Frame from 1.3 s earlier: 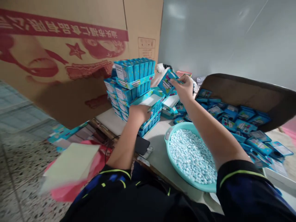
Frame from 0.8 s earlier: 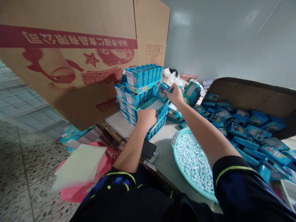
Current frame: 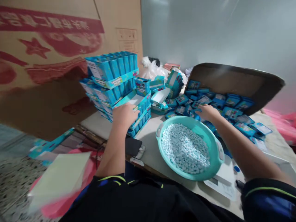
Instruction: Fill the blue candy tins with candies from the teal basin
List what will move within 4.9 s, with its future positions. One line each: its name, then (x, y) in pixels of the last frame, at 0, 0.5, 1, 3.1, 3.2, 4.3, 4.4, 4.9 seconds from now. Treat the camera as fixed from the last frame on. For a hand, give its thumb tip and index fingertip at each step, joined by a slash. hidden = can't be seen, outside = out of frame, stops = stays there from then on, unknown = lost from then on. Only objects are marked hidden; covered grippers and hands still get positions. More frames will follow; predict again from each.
blue candy tin: hidden hidden (224, 117) (188, 126) (192, 125) (181, 118) (182, 120) (181, 120)
left hand: (138, 112)/(135, 112) (138, 106)/(136, 102) (186, 124)/(185, 121) (182, 116)/(181, 122) (186, 123)/(183, 117) (184, 126)/(179, 119) (183, 128)/(180, 120) (184, 129)/(181, 114)
right hand: (194, 112)/(196, 111) (211, 122)/(213, 118) (232, 123)/(227, 115) (194, 134)/(193, 126) (196, 132)/(195, 125) (168, 134)/(169, 134) (167, 143)/(170, 137) (172, 159)/(170, 140)

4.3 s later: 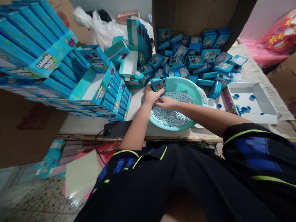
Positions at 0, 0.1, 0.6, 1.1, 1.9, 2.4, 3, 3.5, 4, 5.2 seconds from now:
blue candy tin: (158, 84) (160, 86) (159, 87) (161, 90) (168, 98) (170, 97) (169, 95) (168, 94) stops
handful of pale blue candies: hidden hidden hidden (166, 106) (181, 84) (182, 85) (178, 89) (176, 87) hidden hidden
left hand: (164, 91)/(157, 86) (165, 94)/(158, 86) (165, 94)/(157, 80) (166, 96)/(161, 88) (172, 103)/(174, 93) (174, 103)/(174, 93) (175, 101)/(173, 90) (174, 99)/(170, 89) (173, 99)/(172, 91) (170, 97)/(171, 90)
right hand: (152, 106)/(154, 105) (154, 113)/(156, 107) (164, 124)/(157, 110) (164, 112)/(160, 109) (172, 82)/(175, 83) (172, 83)/(175, 83) (176, 80)/(175, 83) (170, 84)/(169, 77) (174, 84)/(169, 73) (170, 86)/(169, 87)

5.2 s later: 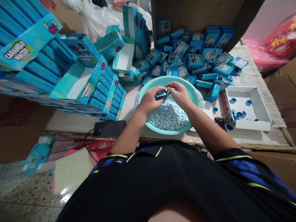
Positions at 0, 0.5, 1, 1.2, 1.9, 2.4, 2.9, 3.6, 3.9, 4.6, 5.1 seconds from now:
blue candy tin: (161, 94) (154, 86) (155, 87) (157, 88) (165, 96) (169, 101) (168, 101) (167, 96) (169, 102) (168, 99) (166, 99)
handful of pale blue candies: hidden hidden hidden hidden (177, 103) (180, 90) (179, 94) (181, 92) (182, 93) (179, 94) (178, 93)
left hand: (165, 98)/(167, 90) (159, 90)/(151, 81) (160, 91)/(154, 83) (161, 93)/(155, 84) (168, 103)/(168, 91) (172, 108)/(172, 96) (173, 108)/(173, 96) (173, 102)/(169, 91) (173, 107)/(173, 96) (173, 107)/(172, 95) (172, 107)/(171, 95)
right hand: (166, 87)/(165, 88) (164, 102)/(167, 102) (163, 128)/(166, 111) (164, 126)/(165, 111) (170, 105)/(171, 103) (182, 75)/(179, 77) (181, 79)/(177, 81) (180, 79)/(177, 79) (185, 79)/(178, 79) (182, 82)/(180, 86) (183, 82)/(181, 86)

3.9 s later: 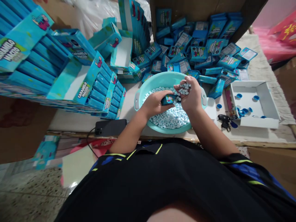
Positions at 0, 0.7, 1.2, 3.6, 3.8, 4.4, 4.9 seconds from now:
blue candy tin: (169, 100) (169, 97) (167, 96) hidden hidden hidden (167, 92)
right hand: (187, 75)/(180, 74) (183, 78)/(181, 82) (184, 78)/(182, 82) unknown

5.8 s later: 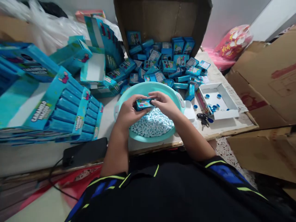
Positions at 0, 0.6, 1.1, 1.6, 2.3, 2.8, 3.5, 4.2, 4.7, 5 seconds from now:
blue candy tin: (145, 104) (143, 102) (144, 99) (205, 97) (193, 102) (193, 102) (193, 102) (143, 104) (137, 97) (141, 101)
left hand: (152, 110)/(147, 99) (149, 108)/(137, 98) (154, 107)/(131, 91) (154, 123)/(151, 111) (154, 115)/(151, 112) (154, 110)/(150, 107) (151, 112)/(150, 109) (151, 110)/(147, 98) (144, 101)/(138, 96) (146, 107)/(141, 100)
right hand: (150, 102)/(147, 97) (150, 100)/(147, 98) (146, 105)/(146, 94) (205, 97)/(209, 89) (210, 121)/(210, 115) (211, 122)/(224, 113) (195, 112)/(207, 95) (151, 105)/(143, 91) (149, 133)/(150, 119) (152, 130)/(151, 126)

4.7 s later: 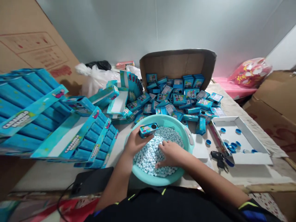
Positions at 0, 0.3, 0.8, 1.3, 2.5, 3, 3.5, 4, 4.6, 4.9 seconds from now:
blue candy tin: (148, 129) (152, 133) (155, 135) (156, 136) (156, 132) (153, 131) (154, 133) (151, 132) (152, 132) (154, 132)
handful of pale blue candies: hidden (161, 157) (169, 126) (163, 127) hidden hidden hidden hidden hidden hidden
left hand: (154, 135)/(150, 128) (156, 140)/(152, 131) (159, 143)/(155, 132) (161, 144)/(158, 132) (159, 138)/(154, 127) (156, 137)/(152, 127) stops
right hand: (156, 168)/(159, 150) (159, 165)/(160, 158) (163, 124)/(164, 127) (163, 120)/(162, 122) (161, 124)/(160, 126) (161, 127)/(159, 127) (162, 128)/(155, 128) (159, 129)/(156, 130) (157, 130)/(161, 132) (161, 128)/(163, 126)

